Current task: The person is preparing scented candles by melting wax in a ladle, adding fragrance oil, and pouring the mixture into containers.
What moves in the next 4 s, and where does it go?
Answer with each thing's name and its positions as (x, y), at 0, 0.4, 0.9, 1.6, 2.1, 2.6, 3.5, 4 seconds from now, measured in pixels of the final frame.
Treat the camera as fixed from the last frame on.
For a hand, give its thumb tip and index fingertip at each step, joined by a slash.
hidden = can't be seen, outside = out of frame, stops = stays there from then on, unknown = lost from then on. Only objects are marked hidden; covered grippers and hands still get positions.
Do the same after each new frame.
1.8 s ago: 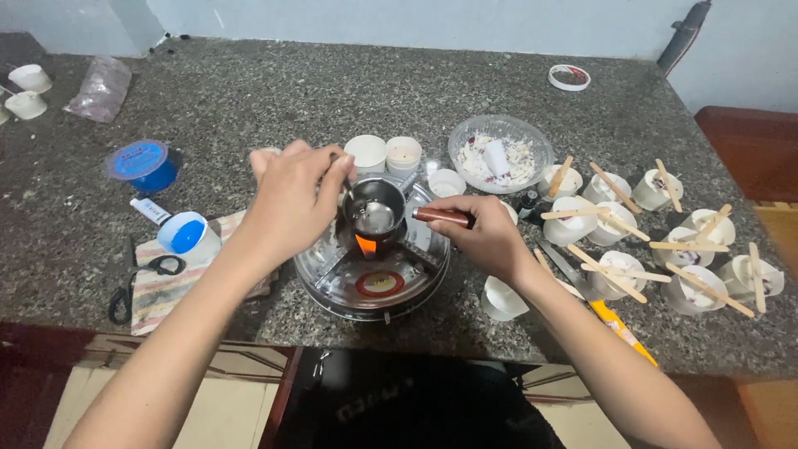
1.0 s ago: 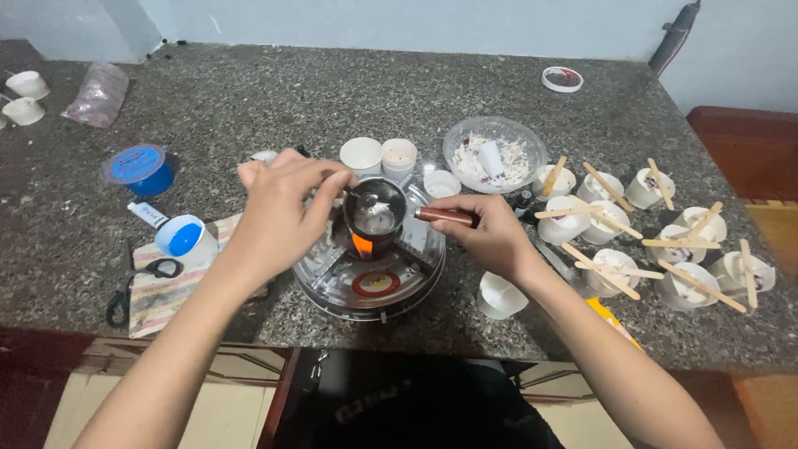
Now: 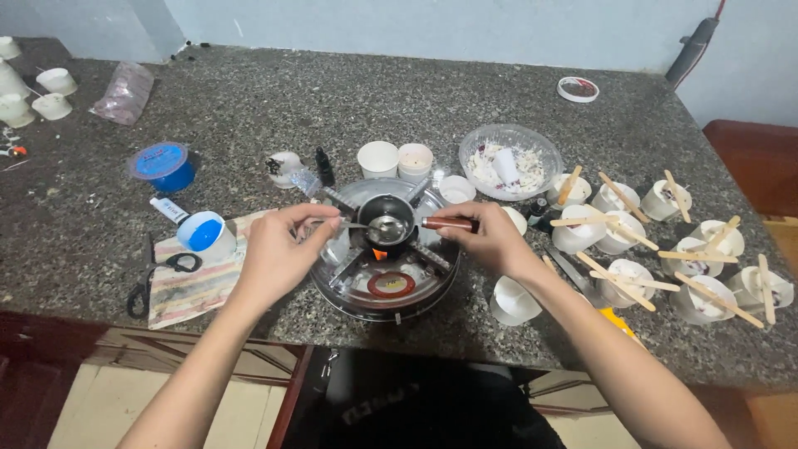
left hand: (333, 229)/(339, 216) (350, 233)/(353, 217) (346, 216)/(339, 194) (235, 235)/(203, 194) (236, 234)/(210, 190) (283, 184)/(294, 174) (246, 193)/(243, 189) (250, 280)/(246, 265)
right hand: (439, 240)/(433, 222) (440, 238)/(436, 217) (453, 229)/(450, 211) (516, 185)/(510, 174) (551, 165)/(548, 154) (500, 159)/(513, 151) (599, 259)/(593, 248) (472, 239)/(462, 213)

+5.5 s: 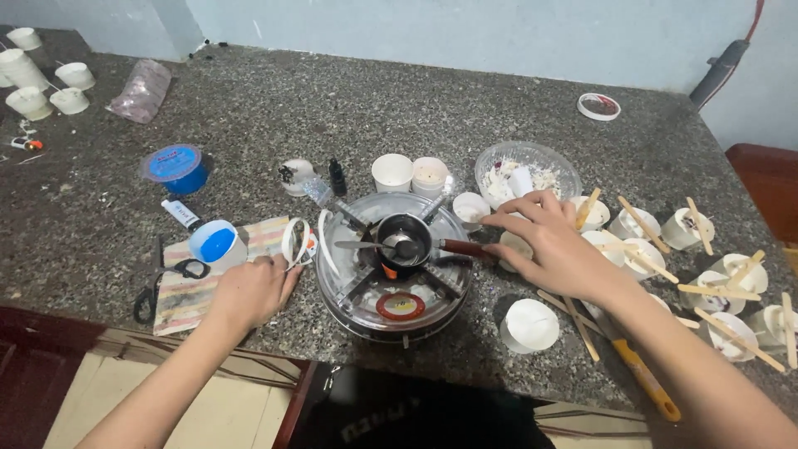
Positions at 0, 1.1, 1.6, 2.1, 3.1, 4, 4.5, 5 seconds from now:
striped cloth: (214, 277) (233, 272) (233, 277) (233, 277) (233, 277) (233, 277) (224, 273) (223, 275)
left hand: (297, 272)/(273, 275) (265, 249)/(258, 277) (286, 251)/(278, 279) (298, 201)/(289, 230) (342, 159)/(352, 171) (292, 255)/(275, 267) (249, 248)/(255, 272) (262, 248)/(263, 276)
right hand: (493, 250)/(489, 229) (494, 254)/(485, 230) (468, 265)/(459, 245) (469, 263)/(459, 242) (478, 263)/(463, 247) stops

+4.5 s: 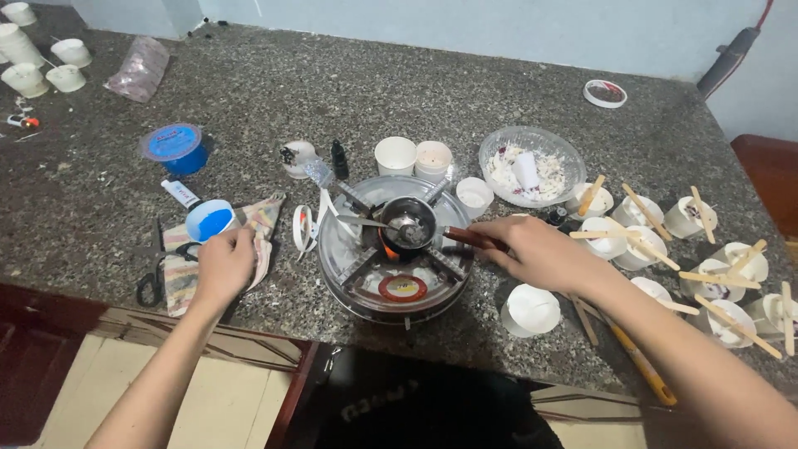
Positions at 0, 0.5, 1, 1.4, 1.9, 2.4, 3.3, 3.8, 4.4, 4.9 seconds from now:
left hand: (249, 231)/(254, 256) (262, 231)/(262, 260) (301, 248)/(274, 257) (293, 240)/(277, 261) (289, 239)/(259, 265) (272, 210)/(260, 249) (362, 117)/(386, 142) (187, 229)/(235, 224) (117, 388)/(183, 337) unknown
right hand: (482, 252)/(466, 229) (478, 254)/(464, 232) (483, 249)/(465, 229) (486, 247)/(468, 226) (487, 247)/(467, 227) (487, 249)/(466, 229) (487, 254)/(469, 232) (483, 257)/(467, 231) outside/(51, 448) outside/(61, 414)

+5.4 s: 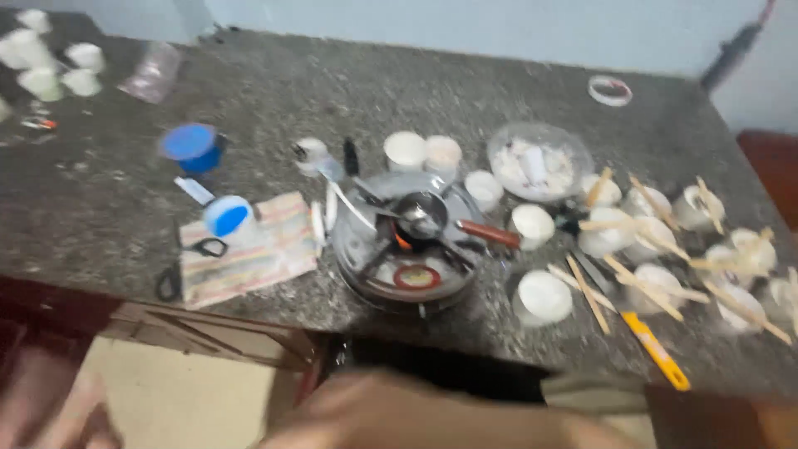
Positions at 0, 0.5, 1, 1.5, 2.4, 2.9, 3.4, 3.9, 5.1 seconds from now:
metal spoon: (393, 215) (393, 215) (393, 215) (419, 193) (413, 201) (416, 199) (417, 207) (419, 210) (435, 235)
right hand: (313, 436)/(283, 431) (580, 227)/(579, 191) (507, 251)/(504, 208) (501, 233)/(493, 219) (499, 229)/(491, 209) (497, 226)/(489, 209) (496, 228)/(489, 210) (498, 230)/(490, 212) (502, 254)/(493, 226)

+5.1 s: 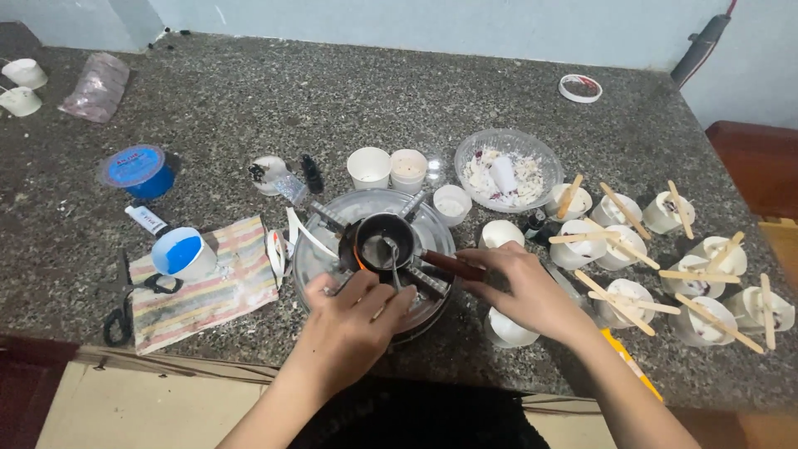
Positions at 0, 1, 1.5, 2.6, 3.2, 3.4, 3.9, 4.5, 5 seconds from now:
knife with yellow handle: (603, 329) (603, 329) (609, 349) (669, 209) (569, 180) (561, 180) (543, 175) (534, 171) (523, 169)
white wax block: (503, 173) (503, 173) hidden (506, 151) (528, 153) (526, 157) (500, 162) (493, 167) (488, 167)
left hand: (390, 297)/(405, 292) (451, 159)/(458, 171) (497, 168)/(512, 160) (500, 150)/(484, 142) (519, 155)/(509, 157) (526, 156)/(516, 160) (499, 159)/(490, 161) (490, 161)/(476, 164) (492, 159)/(473, 159)
right hand: (465, 284)/(456, 254) (622, 384)/(613, 347) (635, 403)/(629, 354) (610, 232)/(600, 221) (552, 152)/(526, 155) (545, 155)/(522, 154) (524, 148)/(511, 167) (517, 144)/(520, 173) (512, 146)/(513, 173)

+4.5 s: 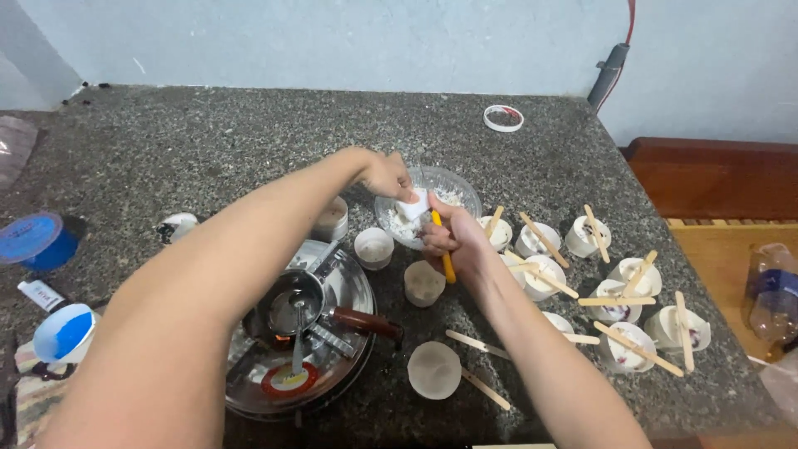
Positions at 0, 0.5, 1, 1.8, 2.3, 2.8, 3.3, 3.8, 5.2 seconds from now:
knife with yellow handle: (435, 215) (430, 211) (426, 203) (444, 195) (447, 200) (436, 207) (459, 201) (443, 213) (323, 266)
white wax block: (414, 205) (410, 204) (409, 204) (420, 194) (423, 198) (419, 203) (417, 213) (415, 222) (415, 222)
small white wax chunk: hidden hidden hidden hidden hidden hidden (447, 176) (415, 201) hidden
left hand: (414, 198)/(403, 200) (416, 195)/(401, 194) (420, 192)/(401, 185) (424, 184)/(406, 183) (424, 195)/(408, 191) (424, 204)/(408, 194) (416, 214)/(396, 201) (360, 180)/(338, 169) (231, 154)/(234, 133)
right hand: (426, 184)/(432, 213) (425, 185)/(428, 211) (423, 180)/(422, 201) (437, 170)/(440, 196) (438, 179)/(448, 206) (423, 186)/(433, 208) (444, 182)/(442, 183) (418, 214)/(413, 198) (290, 287)/(333, 280)

